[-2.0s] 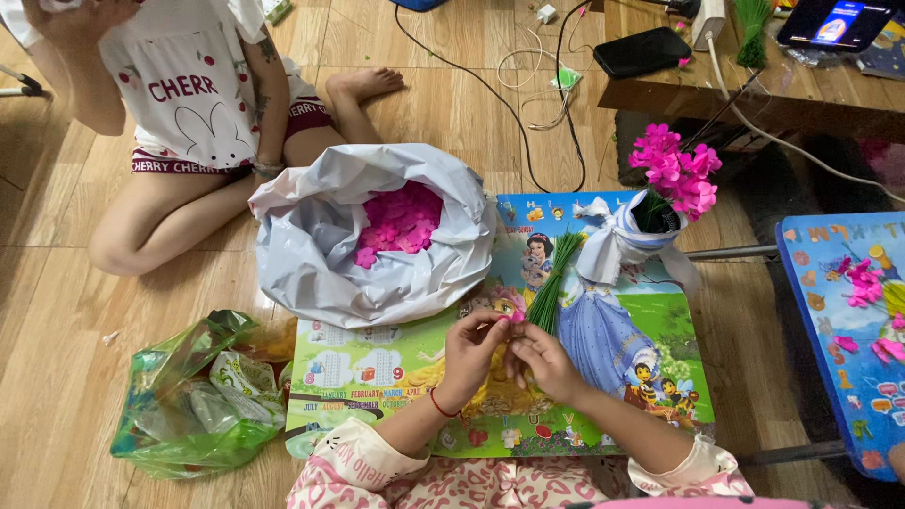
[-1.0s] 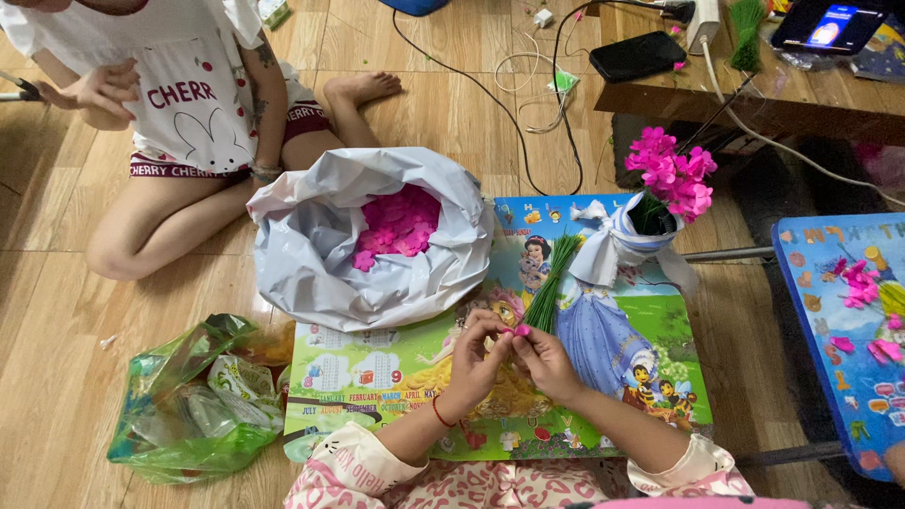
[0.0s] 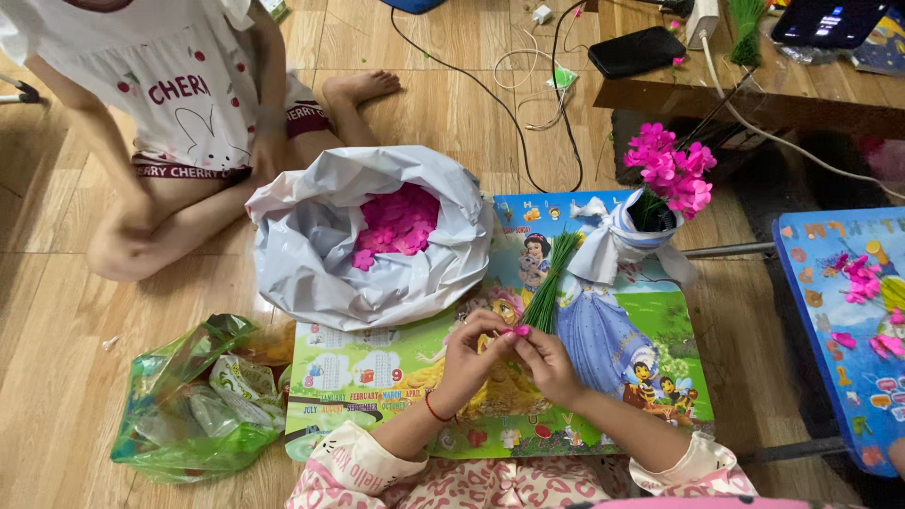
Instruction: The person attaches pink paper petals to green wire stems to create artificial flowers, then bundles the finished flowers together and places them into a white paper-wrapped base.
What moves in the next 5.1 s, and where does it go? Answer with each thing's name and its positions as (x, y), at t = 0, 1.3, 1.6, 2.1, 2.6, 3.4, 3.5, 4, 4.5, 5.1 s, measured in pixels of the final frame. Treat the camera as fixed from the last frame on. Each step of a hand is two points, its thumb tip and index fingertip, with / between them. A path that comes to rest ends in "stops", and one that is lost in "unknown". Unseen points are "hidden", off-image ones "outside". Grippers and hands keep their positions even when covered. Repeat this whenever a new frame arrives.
pink paper petal: (520, 331) (521, 329) (518, 329) (514, 328) (499, 313) (752, 262) hidden hidden hidden hidden
left hand: (517, 337)/(513, 328) (517, 335)/(515, 328) (516, 333)/(513, 329) (511, 332)/(506, 333) (497, 318)/(497, 313) (469, 306)/(497, 302) (470, 304)/(497, 305) (472, 308)/(499, 311) stops
right hand: (516, 336)/(505, 356) (517, 335)/(508, 355) (516, 334)/(502, 350) (511, 333)/(497, 347) (515, 337)/(509, 361) (687, 275)/(656, 273) (781, 255)/(762, 254) (674, 198)/(684, 199) (663, 247)/(759, 170) (660, 221)/(678, 188)

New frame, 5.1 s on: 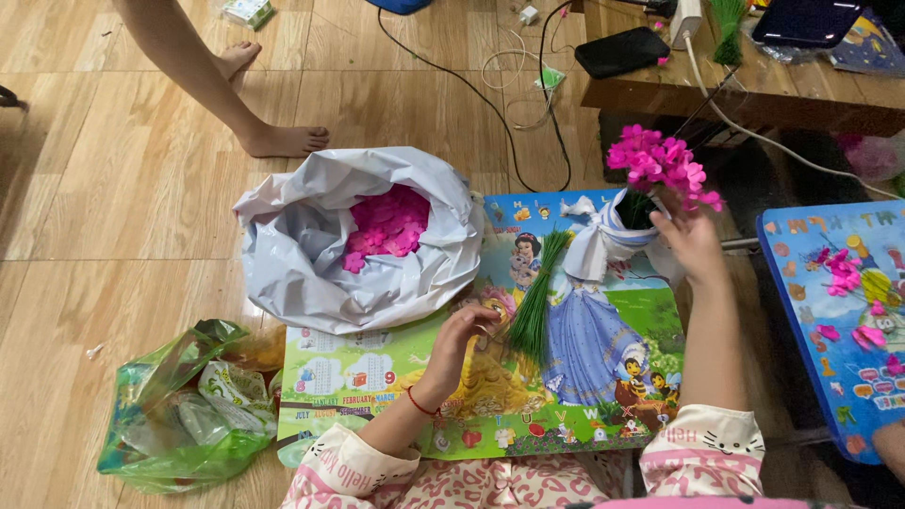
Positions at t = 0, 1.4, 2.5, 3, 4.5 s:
bunch of pink paper flowers: (660, 164) (660, 164) (660, 164) (660, 164) (601, 296)
white wrapped cup base: (621, 229) (621, 229) (621, 229) (621, 229) (602, 266)
pink paper petal: hidden (668, 230) (626, 286) (546, 315) hidden
left hand: (472, 313)/(498, 315) (651, 211)/(656, 208) (538, 303)/(534, 303) (542, 323)/(543, 316) (552, 334)/(550, 331)
right hand: (650, 220)/(667, 187) (682, 223)/(677, 211) (621, 290)/(623, 283) (545, 322)/(551, 312) (625, 303)/(615, 301)

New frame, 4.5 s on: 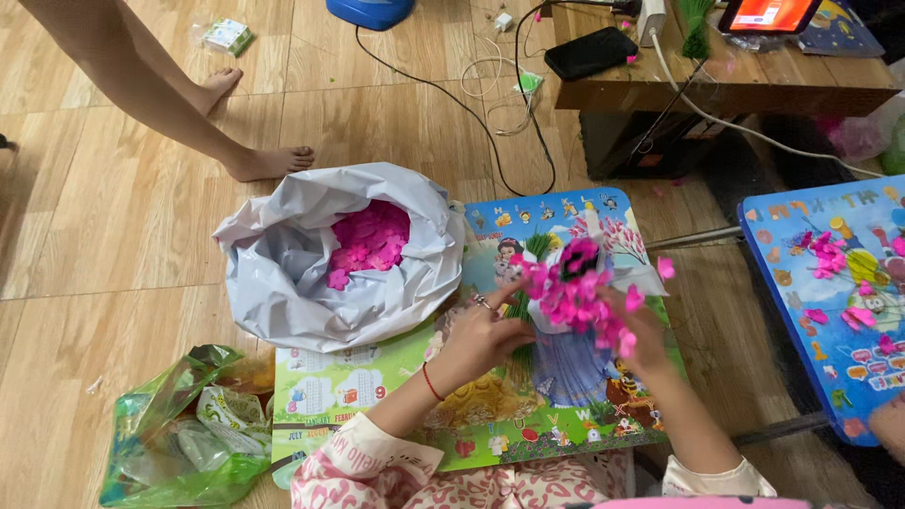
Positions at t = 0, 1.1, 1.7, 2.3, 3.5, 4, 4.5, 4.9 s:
bunch of pink paper flowers: (577, 297) (619, 227) (814, 226) (713, 263) (610, 260) (608, 257) (581, 293) (559, 317)
white wrapped cup base: (581, 266) (566, 272) (578, 267) (572, 295) (570, 292) (567, 290) (560, 309) (570, 297)
pink paper petal: hidden (507, 366) hidden hidden (536, 332) hidden hidden hidden
left hand: (530, 338)/(528, 335) (504, 364)/(493, 361) (565, 317)/(555, 311) (554, 339)/(554, 331) (526, 331)/(523, 327) (361, 249)/(349, 245) (538, 318)/(541, 313) (540, 297)/(540, 288)
right hand: (605, 302)/(597, 300) (596, 223)/(571, 239) (742, 224)/(717, 223) (670, 281)/(657, 293) (604, 301)/(610, 306) (612, 291)/(601, 299) (584, 309)/(591, 324) (563, 322)/(568, 331)

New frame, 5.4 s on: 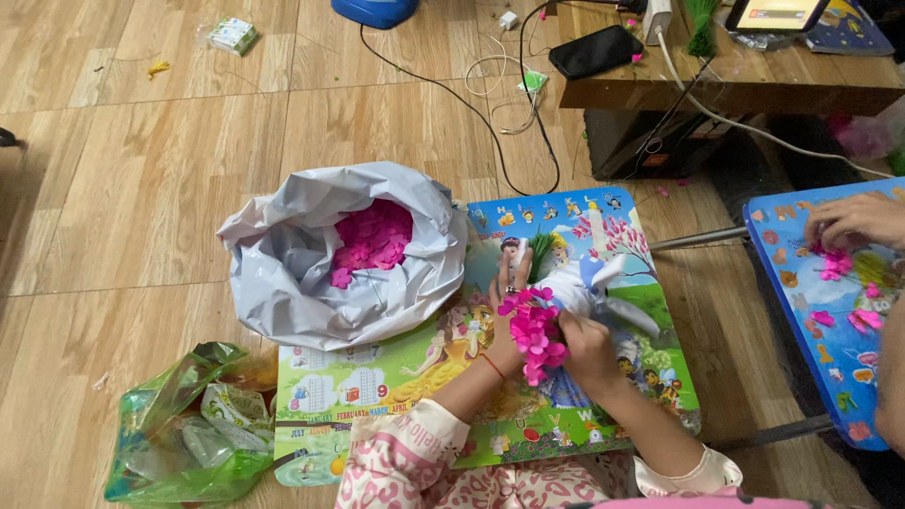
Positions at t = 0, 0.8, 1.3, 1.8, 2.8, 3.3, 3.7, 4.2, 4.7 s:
bunch of pink paper flowers: (534, 332) (533, 388) (592, 304) (627, 289) (624, 334) (555, 377) (490, 373) (493, 365) (540, 315)
white wrapped cup base: (568, 294) (538, 282) (543, 261) (559, 264) (573, 272) (559, 272) (524, 273) (531, 268) (548, 260)
left hand: (543, 297)/(546, 289) (504, 291)/(533, 287) (497, 293)/(525, 294) (483, 295)/(485, 311) (487, 259)/(488, 250) (539, 314)/(537, 303) (535, 314)/(524, 294) (534, 305)/(514, 279) (536, 291)/(515, 268)
right hand: (546, 331)/(557, 322) (545, 350)/(556, 342) (565, 309)/(565, 310) (578, 312)/(579, 316) (595, 309)/(600, 321) (563, 327)/(570, 329) (508, 331)/(520, 333) (514, 317)/(528, 326) (563, 302)/(556, 297)

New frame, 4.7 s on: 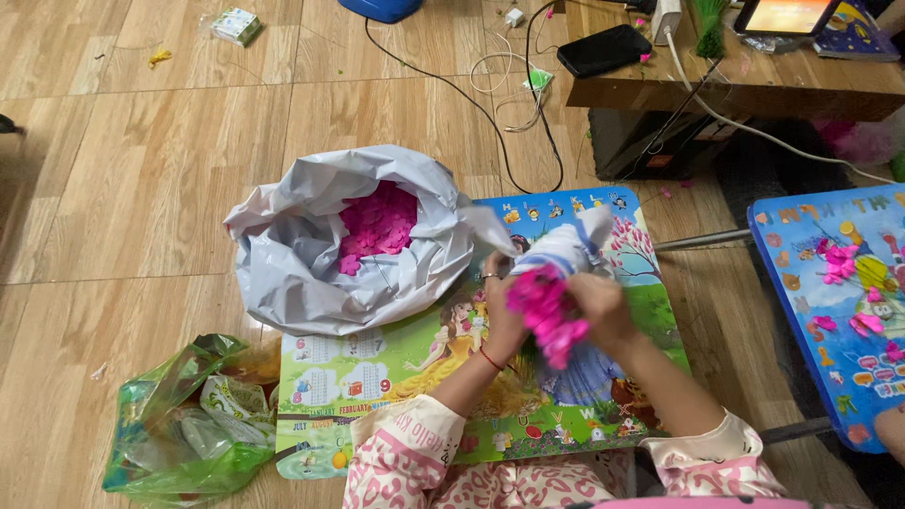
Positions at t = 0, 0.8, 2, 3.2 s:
bunch of pink paper flowers: (547, 312) (724, 206) (714, 206) (526, 269)
white wrapped cup base: (557, 257) (629, 238) (611, 236) (611, 236)
left hand: (544, 288)/(524, 265) (520, 225)/(514, 224) (471, 231)/(472, 226) (382, 254)/(385, 254)
right hand: (571, 300)/(564, 295) (670, 238)/(684, 242) (662, 228)/(681, 247) (513, 300)/(520, 315)

